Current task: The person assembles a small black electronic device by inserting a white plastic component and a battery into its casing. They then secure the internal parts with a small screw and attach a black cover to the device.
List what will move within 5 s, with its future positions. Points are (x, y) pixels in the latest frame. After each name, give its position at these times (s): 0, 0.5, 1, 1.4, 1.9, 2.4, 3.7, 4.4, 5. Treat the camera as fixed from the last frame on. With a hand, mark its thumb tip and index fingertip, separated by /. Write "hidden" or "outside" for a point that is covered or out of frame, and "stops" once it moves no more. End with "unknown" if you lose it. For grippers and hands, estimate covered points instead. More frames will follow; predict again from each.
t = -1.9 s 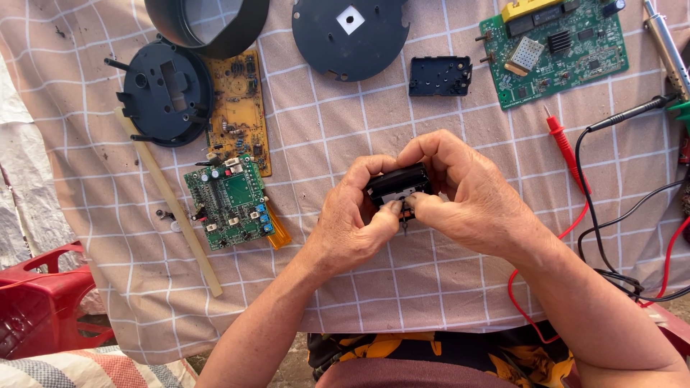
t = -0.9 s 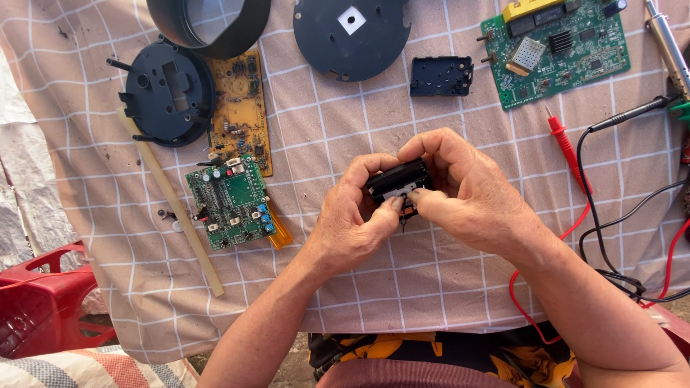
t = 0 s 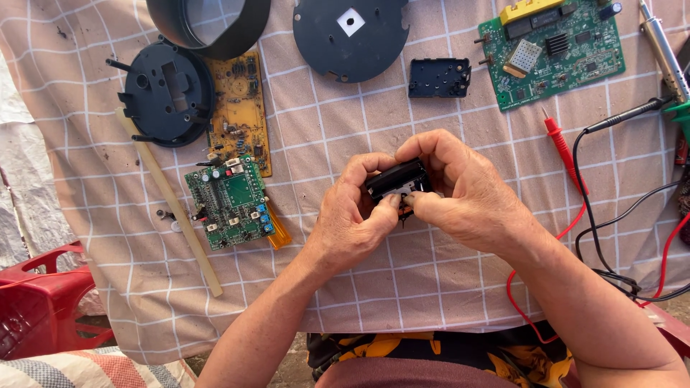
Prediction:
black square device casing with white mechanism: (398, 185) (390, 176) (393, 174) (384, 165) (384, 166) (388, 165) (384, 160) (382, 141) (397, 124)
small black clock hands: (403, 210) (396, 193) (397, 193) (387, 180) (389, 180) (392, 183) (393, 173) (390, 155) (411, 132)
left hand: (393, 201)/(395, 166) (387, 185)/(386, 150) (381, 176)/(384, 143) (369, 171)/(371, 142) (371, 173)/(373, 144) (378, 174)/(376, 145) (373, 167)/(371, 139) (375, 143)/(369, 135) (389, 132)/(379, 123)
right hand: (414, 204)/(401, 160) (420, 182)/(406, 135) (440, 132)/(419, 131) (442, 132)/(417, 134) (438, 132)/(416, 138) (435, 134)/(414, 140) (426, 135)/(408, 150) (450, 124)/(416, 120) (420, 140)/(425, 128)

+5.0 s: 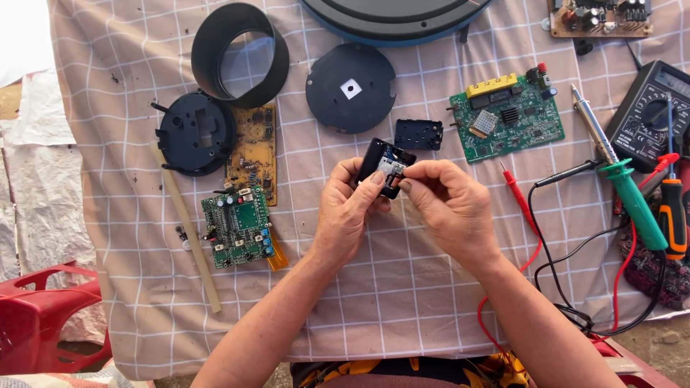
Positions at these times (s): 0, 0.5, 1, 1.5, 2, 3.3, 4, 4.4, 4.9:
black square device casing with white mechanism: (386, 168) (311, 138) (348, 151) (362, 158) (371, 160) (391, 170) (368, 157) (380, 165) (391, 178)
small black clock hands: (396, 175) (395, 189) (394, 203) (394, 196) (403, 193) (403, 193) (396, 191) (401, 192) (401, 181)
left hand: (379, 174)/(372, 167) (300, 148)/(295, 133) (337, 160)/(334, 140) (348, 163)/(346, 144) (353, 162)/(355, 144) (379, 177)/(386, 159) (351, 160)/(350, 150) (367, 167)/(363, 148) (378, 180)/(375, 163)
right hand: (403, 182)/(407, 172) (525, 135)/(524, 132) (400, 199)/(394, 191) (402, 201)/(395, 193) (417, 176)/(413, 165) (433, 170)/(421, 161) (403, 202)/(396, 180) (417, 199)/(417, 194) (412, 185)/(411, 182)

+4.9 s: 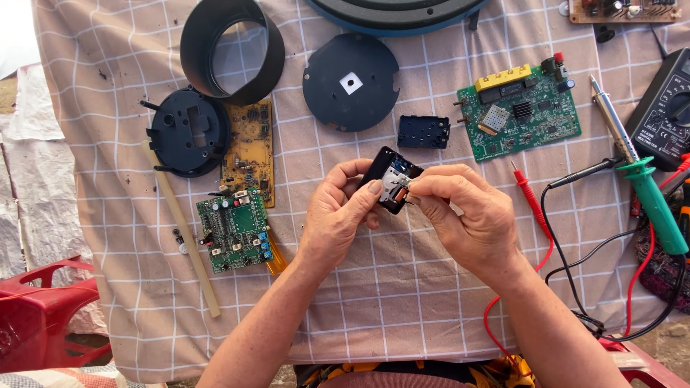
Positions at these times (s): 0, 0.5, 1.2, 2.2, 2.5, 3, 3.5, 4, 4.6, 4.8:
black square device casing with white mechanism: (390, 180) (390, 181) (389, 189) (390, 190) (394, 192) (401, 197) stops
small black clock hands: (400, 190) (393, 188) (394, 197) (395, 197) (402, 200) (404, 204) stops
left hand: (377, 184)/(374, 164) (381, 185)/(378, 160) (385, 194)/(378, 170) (387, 196)/(377, 173) (390, 200)/(379, 176) (397, 207)/(391, 177) (401, 210)/(394, 181) (398, 213)/(395, 191) (399, 212)/(396, 189) (397, 210)/(396, 185)
right hand: (413, 191)/(412, 189) (410, 192)/(402, 193) (409, 195)/(403, 199) (407, 202)/(399, 202) (422, 193)/(438, 142) (411, 205)/(412, 157) (412, 209)/(407, 162) (412, 213)/(404, 171) stops

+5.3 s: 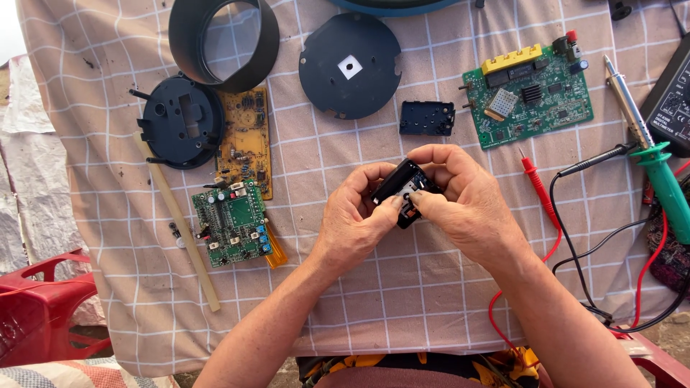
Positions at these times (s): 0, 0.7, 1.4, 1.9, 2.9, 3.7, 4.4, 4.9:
black square device casing with white mechanism: (405, 192) (404, 190) (405, 184) (404, 185) (409, 188) (384, 163) (377, 155) (375, 153)
left hand: (404, 201)/(400, 174) (403, 202)/(399, 172) (396, 199)/(397, 163) (402, 203)/(399, 168) (386, 197)/(390, 202) (376, 180)/(363, 149) (366, 163)/(355, 142) (366, 162)/(355, 142)
right hand: (416, 198)/(410, 160) (417, 197)/(411, 159) (420, 194)/(418, 150) (418, 195)/(416, 155) (422, 196)/(424, 173) (434, 171)/(431, 143) (396, 181)/(393, 173) (404, 169)/(399, 165)

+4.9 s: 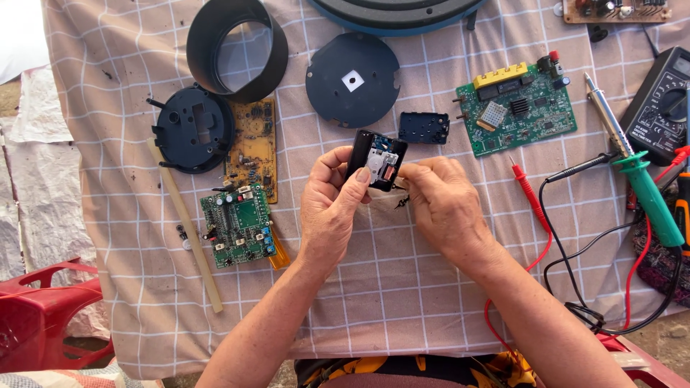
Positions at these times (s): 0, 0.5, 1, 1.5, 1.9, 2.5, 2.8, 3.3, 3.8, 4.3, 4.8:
black square device casing with white mechanism: (376, 161) (378, 163) (393, 176) (375, 184) (363, 176) (369, 180) (369, 179) stops
black rectangular plastic cover: (424, 127) (424, 127) (424, 127) (424, 127) (424, 127) (424, 127) (430, 142) (437, 149) (437, 146) (417, 164) (427, 155)
left hand: (368, 169)/(358, 151) (364, 171)/(352, 145) (376, 177)/(379, 150) (341, 161)/(394, 159) (320, 156)/(383, 149) (341, 170)/(375, 151) (343, 170)/(372, 152) (346, 173)/(359, 156) (323, 160)/(373, 140) (335, 162)/(372, 140) (329, 162)/(369, 141)
right hand: (403, 176)/(398, 173) (411, 169)/(407, 170) (406, 182)/(405, 174) (403, 184)/(397, 178) (421, 171)/(420, 162) (439, 151)/(437, 133) (426, 159)/(437, 144) (420, 167)/(454, 124) (417, 163)/(442, 130) (428, 169)/(425, 145) (416, 173)/(435, 133)

